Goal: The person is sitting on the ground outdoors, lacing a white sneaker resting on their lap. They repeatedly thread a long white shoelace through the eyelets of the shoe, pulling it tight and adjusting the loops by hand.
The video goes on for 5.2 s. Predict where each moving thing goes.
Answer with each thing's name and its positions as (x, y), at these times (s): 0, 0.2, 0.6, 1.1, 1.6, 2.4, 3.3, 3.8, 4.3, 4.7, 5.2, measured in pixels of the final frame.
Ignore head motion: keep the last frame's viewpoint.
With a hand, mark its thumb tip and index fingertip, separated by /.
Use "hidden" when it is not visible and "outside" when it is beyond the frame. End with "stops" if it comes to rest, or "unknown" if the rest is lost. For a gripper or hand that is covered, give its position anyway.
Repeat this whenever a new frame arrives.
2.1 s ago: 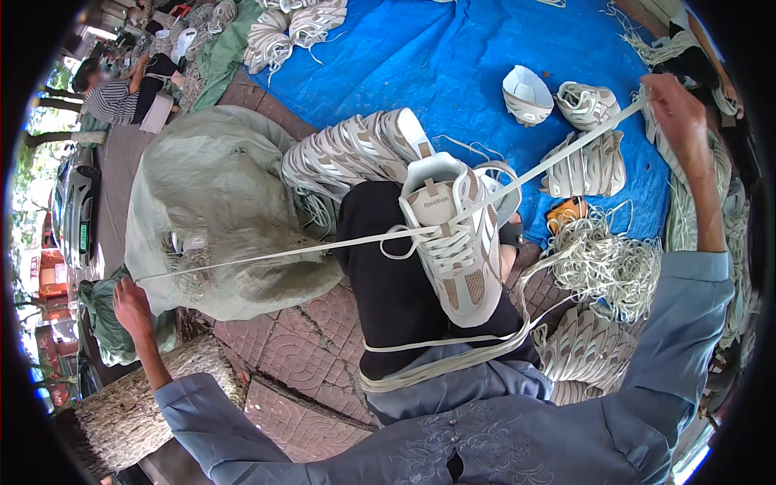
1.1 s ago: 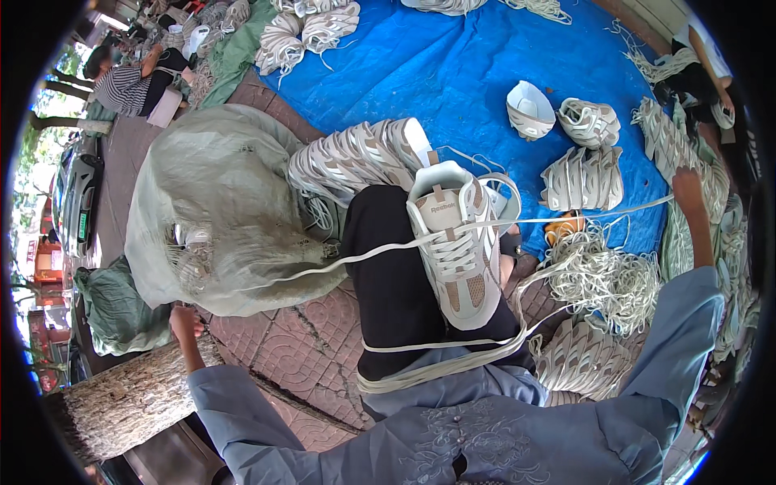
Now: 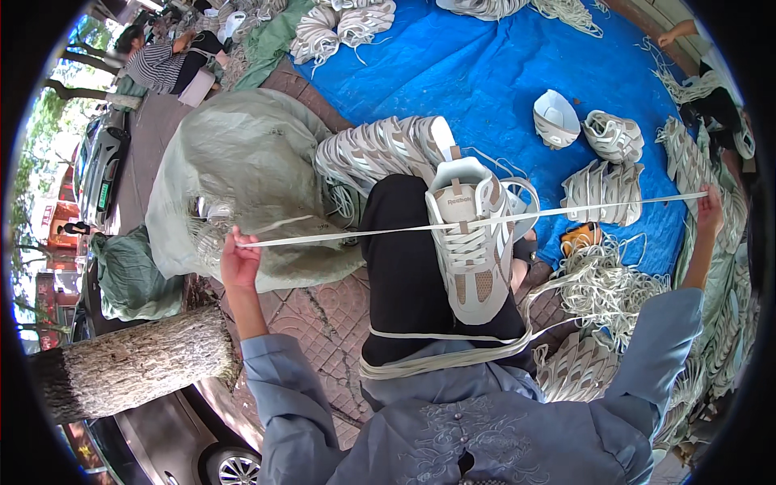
long white shoelace: (464, 232) (461, 233) (461, 232) (465, 233) (437, 227) (447, 249) (467, 235) (466, 247) (467, 248) (451, 228) (451, 222)
left hand: (226, 233)/(233, 228) (198, 243)/(203, 234) (199, 241)/(202, 239) (183, 254)/(187, 250) (419, 213)/(420, 207) (435, 248)/(437, 236) (453, 224)/(453, 224) (466, 226)/(466, 227) (471, 225)/(469, 229) (374, 219)/(383, 223) (242, 175)/(246, 165)
right hand: (711, 188)/(709, 182) (706, 186)/(703, 179) (696, 191)/(696, 187) (715, 200)/(714, 194) (454, 229)/(452, 225) (454, 252)/(453, 249) (489, 229)/(486, 222) (487, 232)/(489, 227) (486, 232)/(488, 225) (480, 233)/(481, 221) (611, 108)/(598, 107)

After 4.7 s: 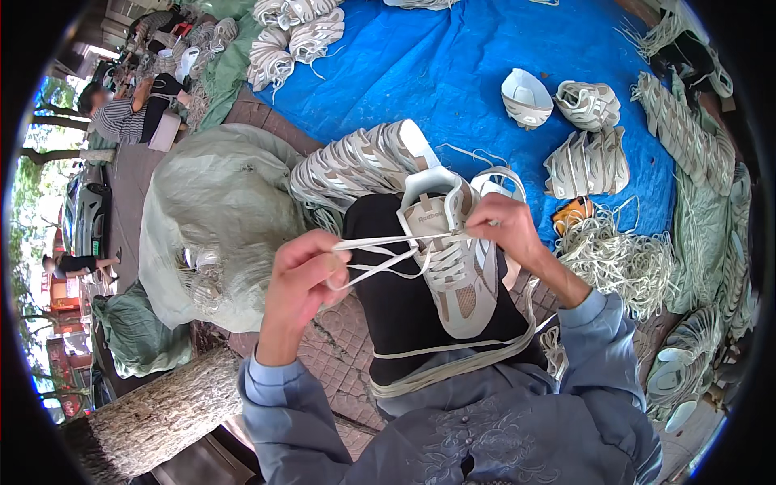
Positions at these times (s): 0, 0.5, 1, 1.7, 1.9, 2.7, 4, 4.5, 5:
long white shoelace: (434, 246) (433, 240) (436, 239) (443, 246) (444, 246) (442, 242) (449, 237) (442, 237) (441, 237)
left hand: (351, 257)/(361, 259) (214, 226)/(216, 216) (203, 230)/(203, 223) (415, 229)/(422, 221) (420, 231)/(421, 226) (403, 234)/(398, 241) (227, 264)/(227, 258) (191, 257)/(191, 250) (337, 231)/(339, 224)
right hand: (466, 241)/(465, 229) (584, 83)/(570, 84) (649, 95)/(640, 94) (475, 228)/(465, 226) (475, 229)/(470, 227) (476, 236)/(477, 230) (530, 164)/(530, 171) (699, 77)/(691, 70) (469, 193)/(463, 192)

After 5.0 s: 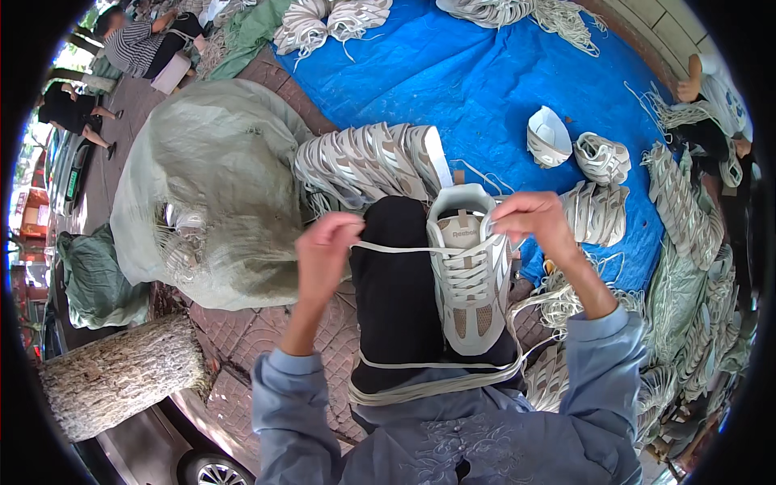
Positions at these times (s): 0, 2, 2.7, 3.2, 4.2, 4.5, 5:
long white shoelace: (463, 258) (449, 272) (462, 270) (457, 280) (455, 273) (453, 266) (457, 271)
left hand: (352, 227)/(356, 220) (420, 260)/(416, 261) (456, 239)/(458, 236) (468, 242)/(471, 239) (468, 245)/(469, 243) (434, 233)/(437, 230) (442, 243)/(446, 244)
right hand: (501, 222)/(494, 219) (473, 263)/(474, 256) (479, 250)/(482, 245) (483, 261)/(485, 257) (487, 249)/(489, 246) (480, 250)/(482, 242) (465, 272)/(466, 256)

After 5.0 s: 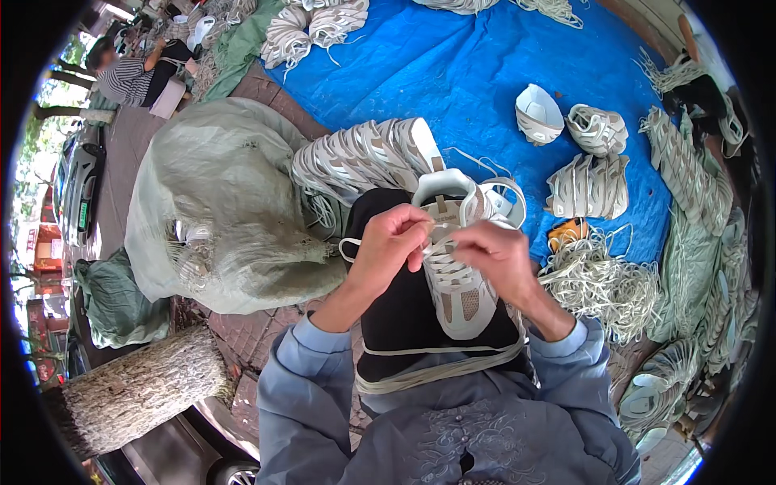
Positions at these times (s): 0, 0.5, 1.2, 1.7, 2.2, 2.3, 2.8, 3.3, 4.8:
long white shoelace: (444, 252) (450, 256) (450, 234) (447, 235) (457, 239) (455, 238) (445, 233) (451, 235) (453, 247)
left hand: (426, 225)/(430, 227) (433, 202)/(441, 204) (257, 210)/(256, 202) (402, 248)/(405, 245) (432, 258)/(440, 252) (431, 251)/(437, 249) (206, 198)/(205, 184) (360, 202)/(365, 197) (433, 228)/(431, 225)
right hand: (451, 252)/(452, 237) (472, 233)/(468, 238) (640, 149)/(631, 135) (618, 129)/(611, 123) (665, 93)/(652, 78) (673, 95)/(662, 79) (655, 118)/(648, 103) (576, 149)/(567, 139) (488, 222)/(485, 215)

